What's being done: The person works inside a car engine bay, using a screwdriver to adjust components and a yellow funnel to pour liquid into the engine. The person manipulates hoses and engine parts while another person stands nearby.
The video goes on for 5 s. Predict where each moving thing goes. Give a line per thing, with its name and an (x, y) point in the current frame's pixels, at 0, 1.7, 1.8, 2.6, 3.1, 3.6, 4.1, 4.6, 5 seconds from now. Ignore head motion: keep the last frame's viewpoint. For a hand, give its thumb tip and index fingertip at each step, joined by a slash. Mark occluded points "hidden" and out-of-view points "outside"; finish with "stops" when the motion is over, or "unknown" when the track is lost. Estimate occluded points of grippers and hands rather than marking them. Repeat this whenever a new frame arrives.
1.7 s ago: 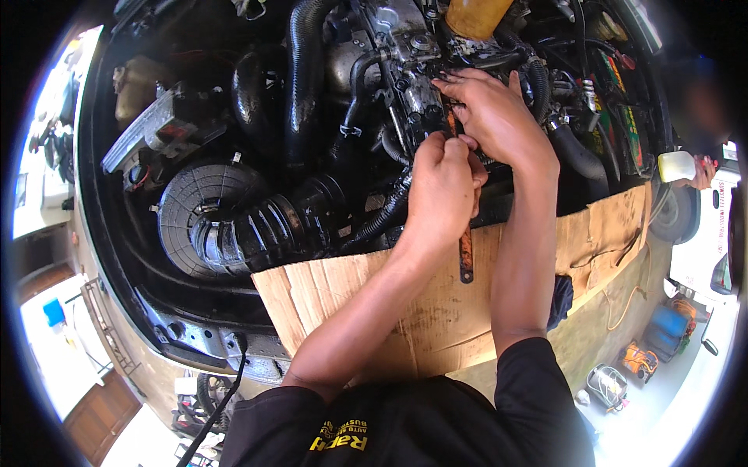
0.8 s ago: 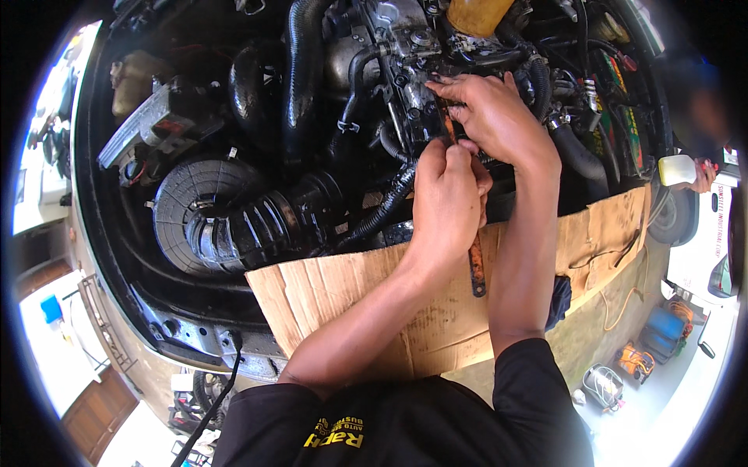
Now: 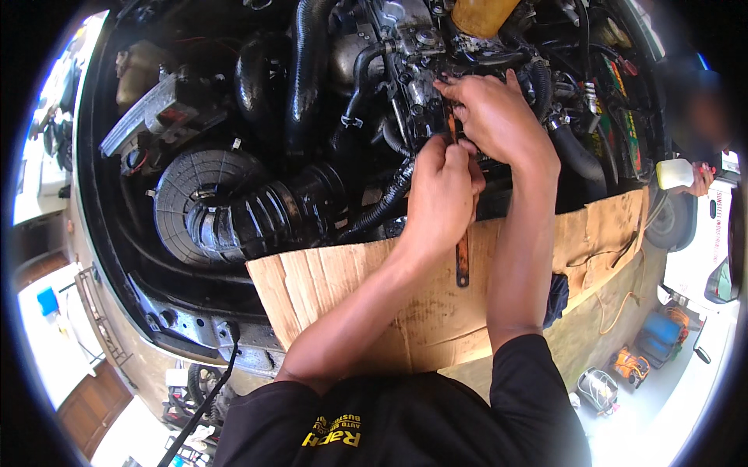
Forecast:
rusty orange hacksaw blade: (458, 196) (441, 192) (440, 191) hidden hidden hidden hidden hidden hidden
left hand: (456, 144)/(471, 153) (455, 147)/(453, 161) (452, 145)/(451, 160) (375, 50)/(380, 46) (380, 65)/(380, 60) (391, 67)/(390, 61) (392, 69)/(392, 63) (396, 70)/(397, 65) (397, 68)/(398, 65)
right hand: (467, 106)/(444, 86) (476, 117)/(461, 85) (477, 117)/(462, 85) (457, 58)/(462, 44) (495, 81)/(499, 63) unknown

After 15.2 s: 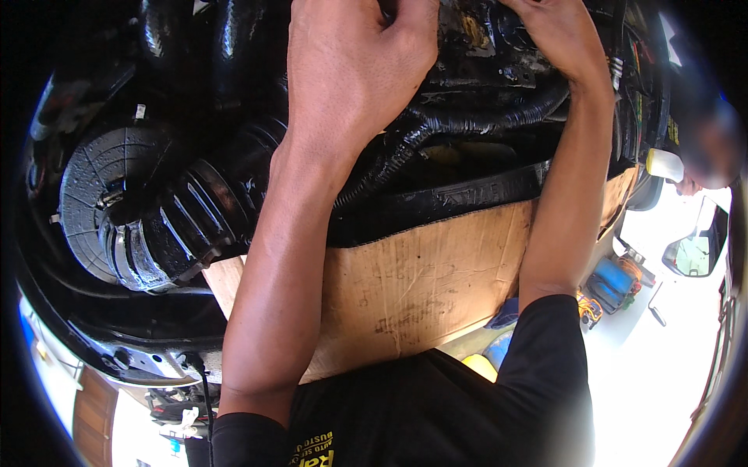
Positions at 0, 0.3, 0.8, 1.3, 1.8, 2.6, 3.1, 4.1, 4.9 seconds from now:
left hand: outside outside outside outside outside outside outside outside (451, 45)/(450, 26)

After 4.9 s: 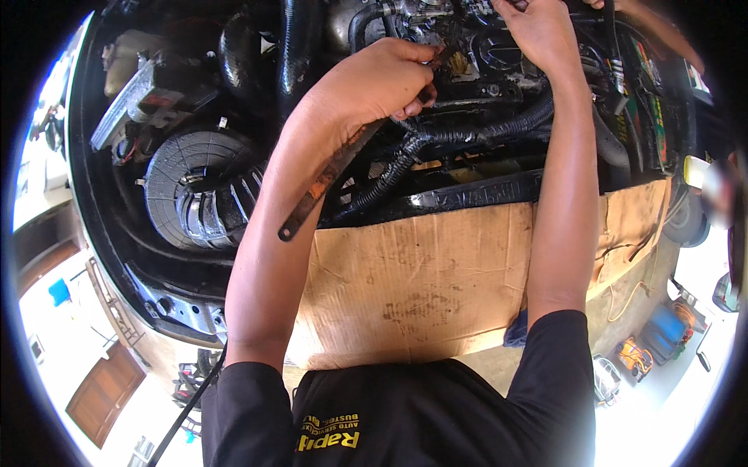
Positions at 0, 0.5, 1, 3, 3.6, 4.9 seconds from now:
rusty orange hacksaw blade: (356, 142) (370, 143) (372, 160) (377, 173) (363, 178) (352, 156)
left hand: (435, 76)/(442, 61) (458, 56)/(458, 71) (458, 63)/(455, 76) (438, 77)/(444, 75) (438, 70)/(443, 60) (430, 66)/(436, 65)
right hand: (477, 38)/(482, 28) (464, 42)/(465, 31) (469, 36)/(467, 26) (470, 23)/(467, 11) (472, 17)/(469, 2) (472, 22)/(473, 8)

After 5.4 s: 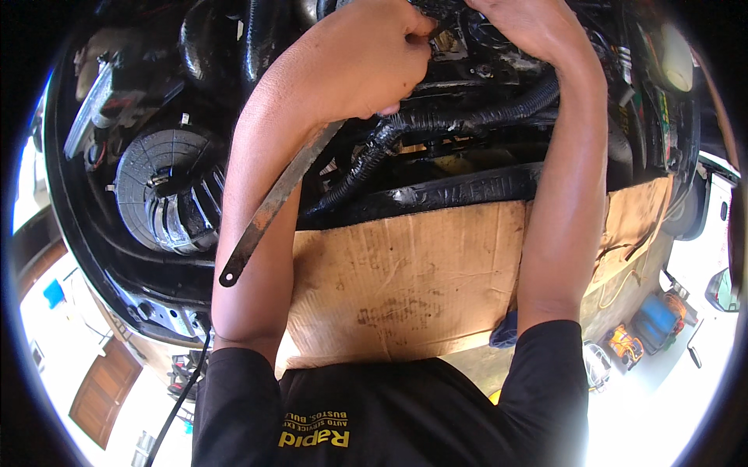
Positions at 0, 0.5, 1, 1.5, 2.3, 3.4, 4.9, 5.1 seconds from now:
rusty orange hacksaw blade: (318, 142) (319, 136) (366, 207) (264, 145) (331, 150) hidden (541, 218) (586, 189)
small cleaning brush: hidden hidden hidden hidden hidden hidden (536, 85) (539, 70)
left hand: (425, 43)/(427, 62) (425, 42)/(424, 52) (437, 77)/(437, 62) (388, 69)/(413, 68) (438, 55)/(438, 43) (460, 95)/(444, 83) (512, 110)/(500, 96) (504, 118)/(487, 92)
right hand: outside outside outside outside outside outside (522, 100)/(512, 84) (544, 99)/(538, 82)

